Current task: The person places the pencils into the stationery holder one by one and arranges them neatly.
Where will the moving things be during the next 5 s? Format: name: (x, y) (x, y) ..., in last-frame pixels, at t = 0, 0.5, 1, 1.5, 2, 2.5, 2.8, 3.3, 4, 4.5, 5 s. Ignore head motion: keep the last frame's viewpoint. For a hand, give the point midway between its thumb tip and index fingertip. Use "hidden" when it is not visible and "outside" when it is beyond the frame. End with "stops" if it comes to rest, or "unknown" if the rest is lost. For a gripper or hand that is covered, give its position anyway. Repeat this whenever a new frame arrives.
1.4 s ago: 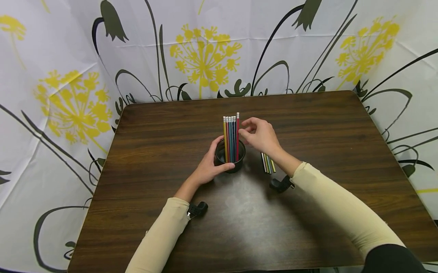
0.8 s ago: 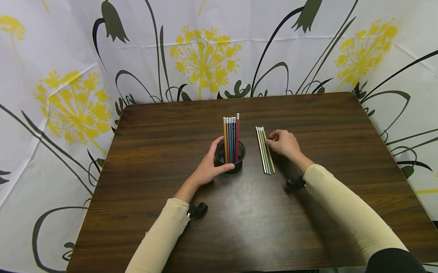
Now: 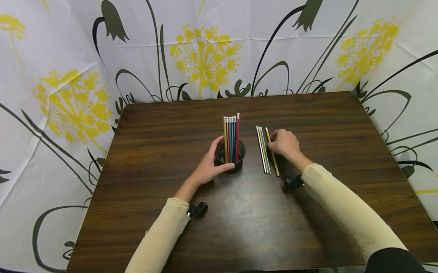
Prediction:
yellow pencil: (272, 152) (268, 125) (241, 134) (236, 139) stops
right hand: (261, 140) (259, 114) (234, 127) (228, 134) (227, 138) (228, 137) (229, 135) (229, 135) (255, 138) (258, 142) (261, 134)

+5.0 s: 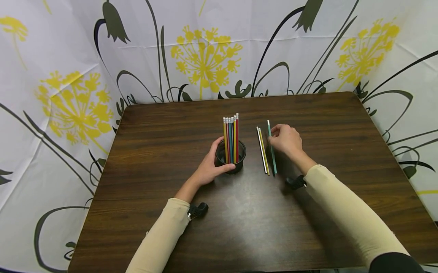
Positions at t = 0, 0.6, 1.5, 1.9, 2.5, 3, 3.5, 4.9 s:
teal pencil: (272, 149) (248, 125) (232, 140) stops
right hand: (261, 135) (243, 116) (224, 139) (223, 140) (223, 137) (223, 136) (224, 137) (257, 143)

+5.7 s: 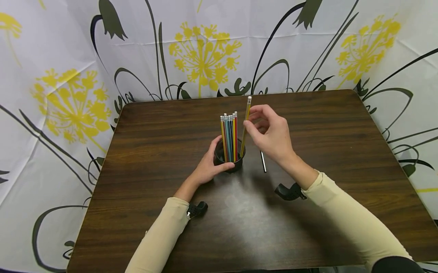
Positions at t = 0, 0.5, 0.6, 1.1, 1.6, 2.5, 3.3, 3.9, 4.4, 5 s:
golden yellow pencil: (245, 127) (234, 141) (234, 143) (234, 145) (232, 139) stops
black pencil: (262, 155) (262, 155) (262, 155) (262, 155) (262, 155) (262, 155) (262, 155) (261, 149) (264, 142) (251, 117)
right hand: (238, 118) (225, 136) (225, 138) (225, 141) (224, 136) (222, 135) (234, 127) (249, 141) (254, 134) (242, 112)

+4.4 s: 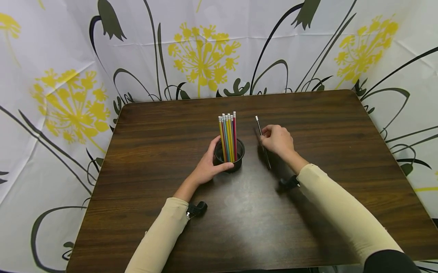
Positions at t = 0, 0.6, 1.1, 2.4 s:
black pencil: (264, 142) (249, 118) (235, 135) (233, 138)
right hand: (253, 134) (241, 113) (228, 133) (225, 137)

